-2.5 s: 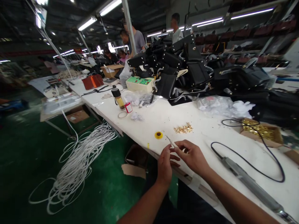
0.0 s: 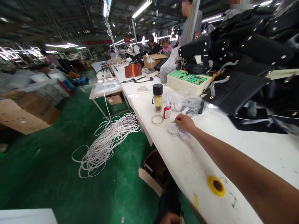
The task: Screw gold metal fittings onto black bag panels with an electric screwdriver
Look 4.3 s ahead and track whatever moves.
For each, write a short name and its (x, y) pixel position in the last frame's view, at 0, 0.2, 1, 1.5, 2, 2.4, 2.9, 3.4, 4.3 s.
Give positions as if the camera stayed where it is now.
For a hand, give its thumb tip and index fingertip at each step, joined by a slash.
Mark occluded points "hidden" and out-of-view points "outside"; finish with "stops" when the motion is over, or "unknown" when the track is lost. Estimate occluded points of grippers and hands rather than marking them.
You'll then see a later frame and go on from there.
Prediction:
small clear plastic scrap: hidden hidden hidden hidden hidden hidden hidden (183, 133) (185, 124)
right hand: (176, 120)/(176, 121) (171, 122)/(175, 123) (180, 122)/(181, 125) (179, 130)/(180, 132) (178, 132)/(179, 134) (181, 130)/(183, 131) (180, 132)/(183, 134) (181, 132)/(183, 135) (183, 120)/(185, 123)

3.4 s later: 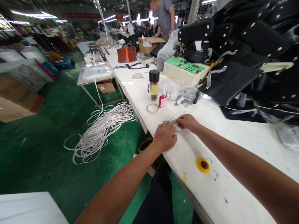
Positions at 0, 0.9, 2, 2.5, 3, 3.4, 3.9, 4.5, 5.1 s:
white-handled awl: (174, 133) (174, 131) (206, 205) outside outside outside outside outside outside
small clear plastic scrap: (177, 121) (179, 113) outside hidden outside outside outside outside outside
left hand: (175, 135)/(176, 132) (175, 134)/(176, 132) (217, 214)/(209, 205) outside outside outside outside outside outside
right hand: (175, 121)/(177, 123) (178, 109)/(179, 112) outside unknown

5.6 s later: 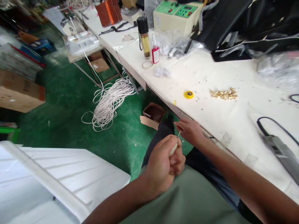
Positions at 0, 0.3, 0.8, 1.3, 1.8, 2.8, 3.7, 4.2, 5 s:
white-handled awl: (174, 147) (167, 141) (171, 145) (174, 141) (174, 136) (171, 143) (171, 139) (173, 134) (175, 127)
small clear plastic scrap: (175, 123) (173, 130) (183, 125) (177, 133) (183, 127) (188, 126) (177, 128) hidden hidden
left hand: (174, 136)/(174, 143) (171, 131)/(171, 138) (177, 134)/(177, 142) (177, 132)/(178, 141) (176, 133)/(176, 139) (180, 140)/(176, 144) (175, 137)/(175, 139) unknown
right hand: (177, 125)/(176, 129) (181, 135)/(176, 133) (186, 124)/(183, 125) (184, 139)/(180, 136) (188, 132)/(184, 130) (192, 130)/(189, 130) (188, 130)/(182, 132) (185, 90)/(180, 90) (180, 146)/(184, 129)

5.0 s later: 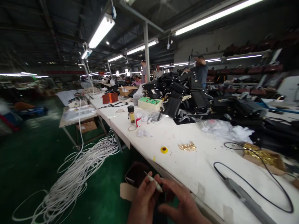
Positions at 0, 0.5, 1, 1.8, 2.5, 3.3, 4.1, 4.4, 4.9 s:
white-handled awl: (155, 182) (197, 155) (204, 149) (194, 151) (175, 150) (173, 147) stops
small gold metal fitting: hidden hidden hidden (182, 159) (172, 155) (168, 153) stops
left hand: (157, 181)/(152, 174) (190, 170)/(188, 167) (185, 149)/(184, 146) (181, 157)/(182, 162) (172, 154)/(173, 157) (168, 155)/(169, 154) stops
right hand: (161, 204)/(159, 181) (196, 157)/(194, 152) (202, 146)/(202, 148) (191, 149)/(191, 149) (172, 149)/(173, 149) (170, 146)/(171, 146) stops

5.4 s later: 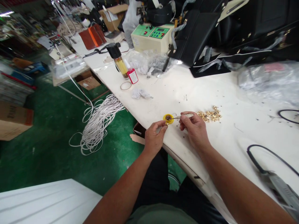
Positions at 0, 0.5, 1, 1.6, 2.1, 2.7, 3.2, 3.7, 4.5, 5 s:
white-handled awl: (185, 116) (183, 118) (183, 118) (182, 118) (188, 117) (217, 107) (230, 103) (195, 116) (184, 123) (185, 123)
small gold metal fitting: hidden hidden hidden hidden hidden hidden hidden (178, 130) (170, 130) (171, 130)
left hand: (165, 126)/(165, 123) (166, 126)/(166, 124) (166, 126)/(166, 124) (166, 126)/(166, 124) (167, 126)/(167, 125) (176, 128)/(177, 124) (197, 114)/(193, 114) (179, 133)/(177, 129) (172, 131)/(168, 130) (172, 131)/(169, 130)
right hand: (182, 116)/(181, 115) (181, 117)/(180, 118) (180, 117)/(180, 118) (179, 118)/(179, 118) (185, 115)/(185, 118) (215, 103)/(214, 106) (228, 100)/(225, 104) (195, 113)/(193, 115) (181, 121)/(181, 123) (181, 121)/(181, 123)

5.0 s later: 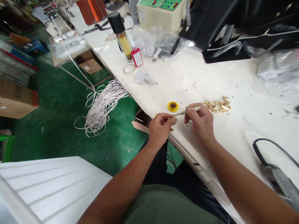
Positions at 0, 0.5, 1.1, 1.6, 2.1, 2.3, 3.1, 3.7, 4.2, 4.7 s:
white-handled awl: (191, 110) (190, 111) (196, 110) (226, 96) (251, 92) (250, 91) (186, 100) (184, 100) (184, 101) (188, 100)
small gold metal fitting: (174, 117) (174, 117) (174, 117) (168, 115) hidden hidden hidden hidden hidden hidden
small gold metal fitting: hidden hidden hidden hidden hidden (206, 101) (167, 112) (168, 112) stops
left hand: (176, 118)/(172, 117) (176, 118)/(172, 118) (175, 118)/(171, 118) (167, 117)/(169, 117) (205, 105)/(204, 103) (205, 103)/(204, 105) (166, 115)/(168, 113) (168, 114)/(169, 112) stops
right hand: (187, 108)/(187, 111) (185, 109)/(186, 112) (192, 108)/(192, 111) (223, 94)/(222, 96) (251, 87)/(249, 91) (250, 88)/(248, 91) (183, 96)/(184, 100) (179, 98)/(180, 102) (179, 99)/(180, 101) (183, 98)/(183, 101)

